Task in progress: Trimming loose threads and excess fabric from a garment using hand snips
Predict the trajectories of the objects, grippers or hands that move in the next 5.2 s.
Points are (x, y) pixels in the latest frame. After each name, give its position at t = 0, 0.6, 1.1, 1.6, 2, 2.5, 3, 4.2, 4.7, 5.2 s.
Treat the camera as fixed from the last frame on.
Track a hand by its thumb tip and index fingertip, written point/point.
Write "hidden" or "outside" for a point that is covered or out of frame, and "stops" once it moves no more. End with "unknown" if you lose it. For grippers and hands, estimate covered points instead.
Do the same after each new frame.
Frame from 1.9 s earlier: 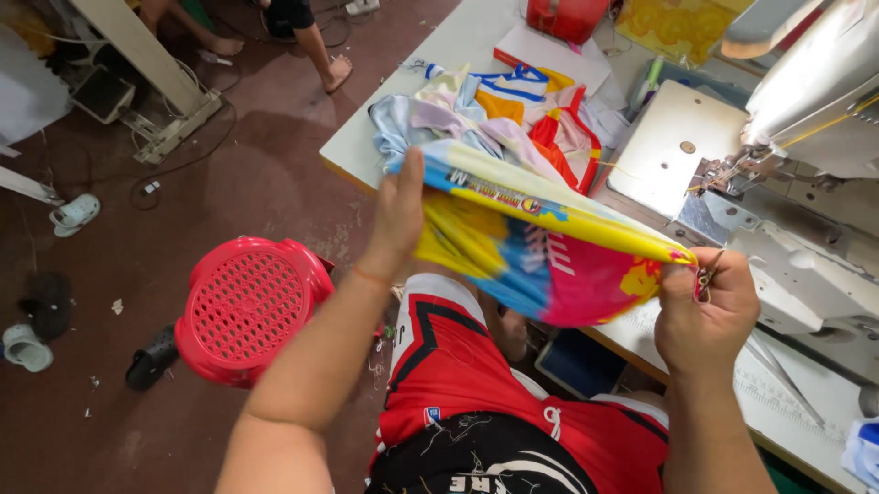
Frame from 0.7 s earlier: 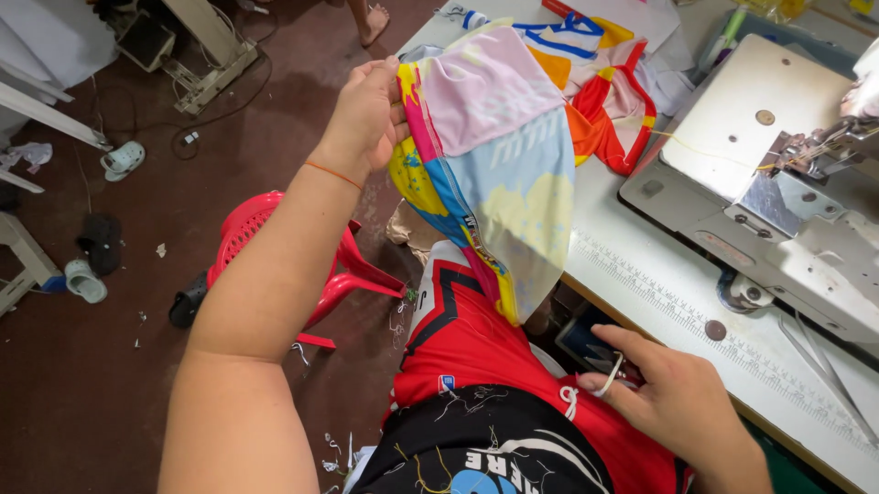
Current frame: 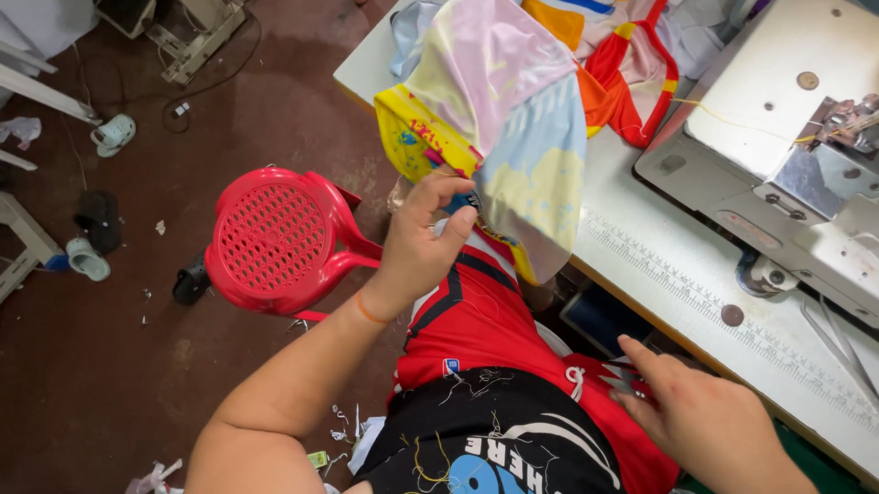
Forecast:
multicolored printed jersey with yellow hem: (492, 126) (497, 127) outside (498, 111) (505, 102) (495, 103) (493, 99) (489, 88) (491, 84) (493, 81)
small black thread snips: (629, 384) (655, 292) (680, 283) (633, 276) (589, 265) (590, 269) (577, 269) (578, 244) (579, 244) (588, 242)
left hand: (468, 210)/(471, 186) (449, 46)/(416, 74) outside (524, 190)/(534, 183) (560, 228)/(554, 170) (547, 231)/(548, 197) (544, 238)/(540, 203) (563, 232)/(553, 169) (567, 234)/(555, 170) (568, 239)/(557, 175)
right hand: (620, 398)/(626, 338) (632, 303)/(644, 267) (656, 285)/(669, 260) (623, 285)/(624, 259) (583, 268)/(582, 259) (584, 276)/(584, 268) (571, 277)/(574, 269) (570, 251)/(578, 246) (577, 248)/(579, 250) (578, 249)/(591, 242)

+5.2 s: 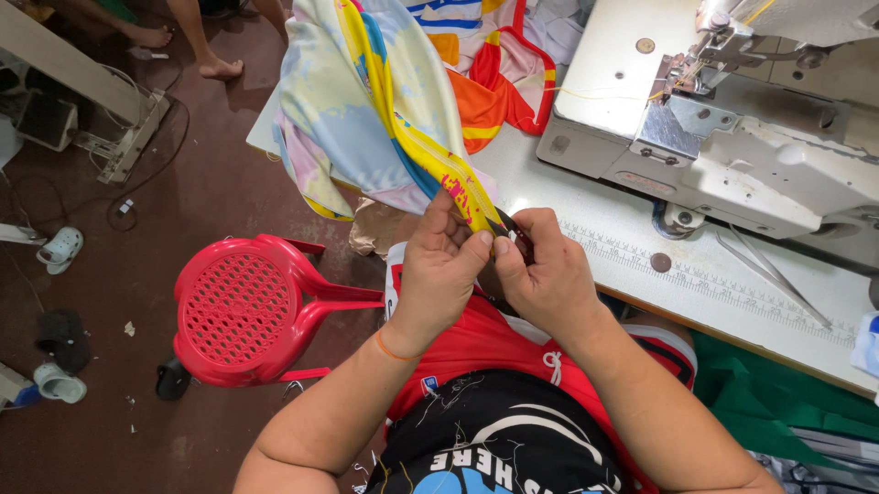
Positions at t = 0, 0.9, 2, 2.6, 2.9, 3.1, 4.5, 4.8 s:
small black thread snips: (510, 231) (508, 230) (510, 228) (509, 228) (508, 225) (509, 223) (498, 217) (497, 214)
left hand: (491, 234)/(464, 178) (467, 207)/(462, 172) (476, 214)/(469, 191) (480, 219)/(473, 195) (481, 222)/(471, 194) (487, 224)/(477, 193) (467, 199)/(457, 163) (473, 201)/(459, 163)
right hand: (502, 240)/(513, 230) (506, 237)/(510, 233) (503, 235)/(512, 229) (503, 231)/(510, 229) (504, 230)/(509, 231) (504, 231)/(512, 230) (496, 222)/(505, 223) (495, 220)/(505, 217)

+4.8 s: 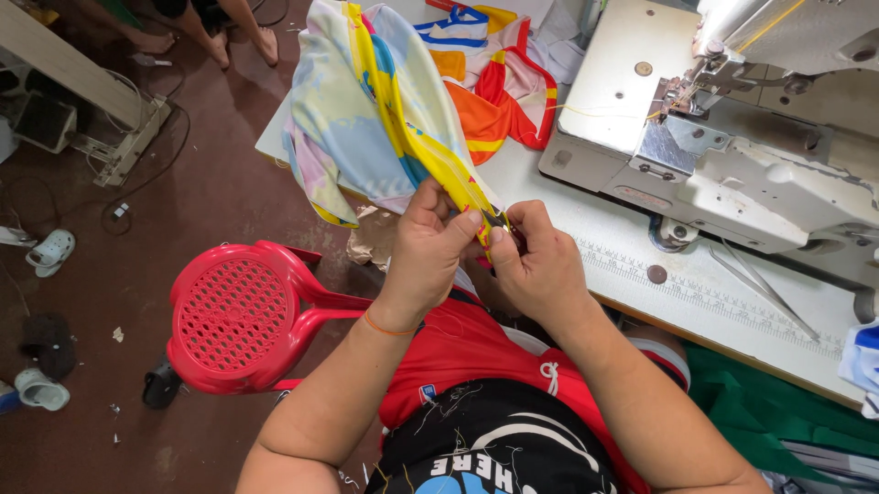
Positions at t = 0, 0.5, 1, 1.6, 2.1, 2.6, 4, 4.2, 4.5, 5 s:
small black thread snips: (501, 224) (502, 220) (502, 218) (498, 214) (491, 211) (493, 209) (491, 201) stops
left hand: (478, 211)/(464, 175) (485, 211)/(470, 172) (488, 217)/(473, 176) (493, 223)/(479, 183) (453, 177)/(447, 155) (470, 192)/(453, 149) (477, 193)/(458, 148) (479, 195)/(462, 150) stops
right hand: (500, 230)/(508, 227) (503, 228)/(511, 228) (501, 226)/(509, 226) (501, 223)/(505, 225) (490, 219)/(498, 219) (488, 216)/(499, 212) (487, 211)/(498, 204) stops

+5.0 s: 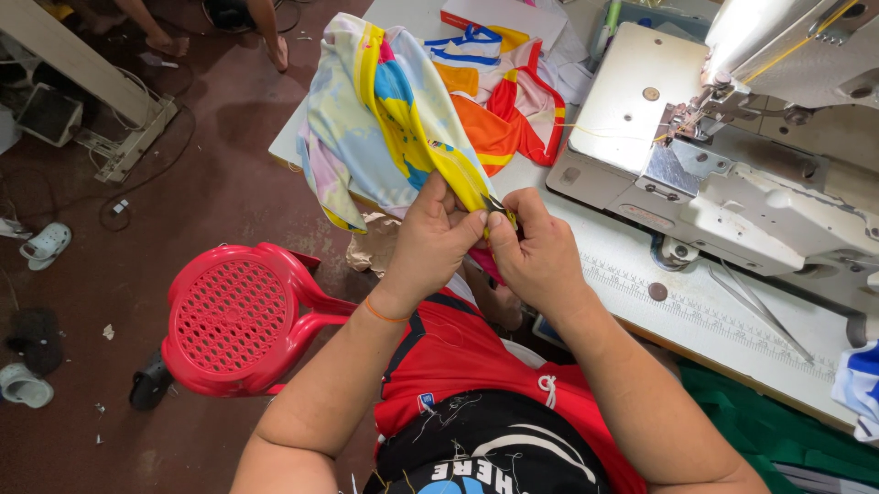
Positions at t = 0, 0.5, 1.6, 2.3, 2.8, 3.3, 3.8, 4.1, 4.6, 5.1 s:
small black thread snips: (500, 210) (499, 209) (484, 198) (485, 196) (484, 196) (481, 191) (479, 184) (470, 204) (454, 218) (461, 223)
left hand: (488, 210)/(475, 166) (493, 215)/(481, 171) (468, 189)/(446, 143) (472, 192)/(452, 145) (470, 194)/(450, 144) (471, 192)/(449, 141) (451, 174)/(432, 136) (413, 128)/(389, 129) (409, 123)/(385, 131) (350, 126)/(383, 131)
right hand: (498, 218)/(505, 216) (497, 218)/(504, 211) (480, 206)/(492, 195) (480, 206)/(490, 194) (477, 205)/(487, 192) (473, 196)/(479, 181) (477, 193)/(479, 183) (463, 211)/(471, 203) (458, 232)/(465, 227) (463, 234)/(468, 224)

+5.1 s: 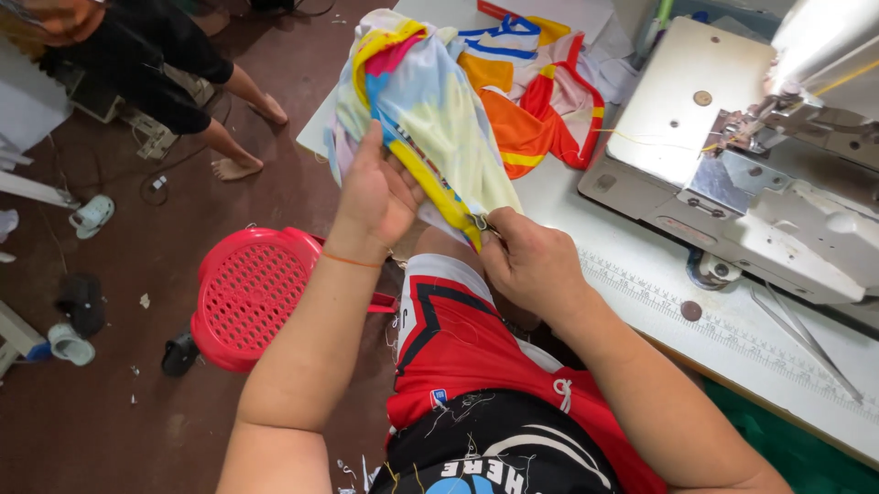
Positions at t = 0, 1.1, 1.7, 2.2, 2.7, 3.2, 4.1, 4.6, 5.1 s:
multicolored printed jersey with yellow hem: (423, 130) (412, 126) (408, 124) stops
small black thread snips: (485, 226) (498, 207) (495, 205) (497, 201) (495, 196) (498, 197) (491, 192) (487, 187) (487, 184)
left hand: (377, 121)/(411, 127) (477, 200)/(450, 143) (481, 201)/(454, 142) (482, 201)/(459, 143) (484, 203)/(463, 143) (473, 194)/(452, 142) (473, 188)/(453, 144) (475, 190)/(456, 147) (454, 172)/(443, 139)
right hand: (486, 238)/(492, 227) (495, 220)/(504, 206) (490, 213)/(499, 198) (493, 214)/(501, 200) (490, 208)/(496, 194) (494, 203)/(498, 195) (483, 202)/(493, 187) stops

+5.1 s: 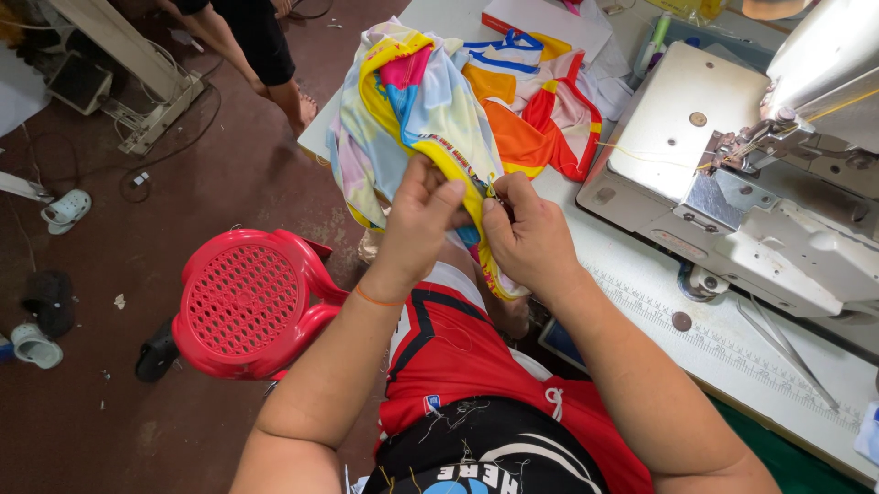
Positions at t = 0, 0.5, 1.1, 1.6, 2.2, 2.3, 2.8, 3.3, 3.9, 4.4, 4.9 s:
multicolored printed jersey with yellow hem: (418, 126) (418, 125) (415, 125) (413, 127) (414, 126) (414, 125) (416, 128) (444, 142) (434, 146) (429, 155) (426, 151)
small black thread snips: (493, 192) (485, 193) (484, 189) (482, 185) (482, 186) (483, 185) (483, 191) (465, 225) (491, 222) (504, 235) (497, 240)
left hand: (461, 179)/(450, 147) (459, 177)/(437, 135) (462, 180)/(435, 132) (465, 183)/(436, 135) (472, 190)/(443, 138) (473, 190)/(443, 138) (443, 175)/(432, 148) (419, 117)/(401, 85) (362, 109)/(386, 113) (435, 221)/(441, 216) (463, 226)/(452, 203)
right hand: (490, 204)/(492, 197) (481, 205)/(490, 193) (482, 201)/(490, 190) (483, 197)/(486, 188) (481, 200)/(488, 190) (481, 199)/(488, 190) (481, 201)/(485, 195) (467, 232)/(484, 233) (492, 233)/(499, 225) (501, 241)/(505, 233) (491, 247)/(501, 238)

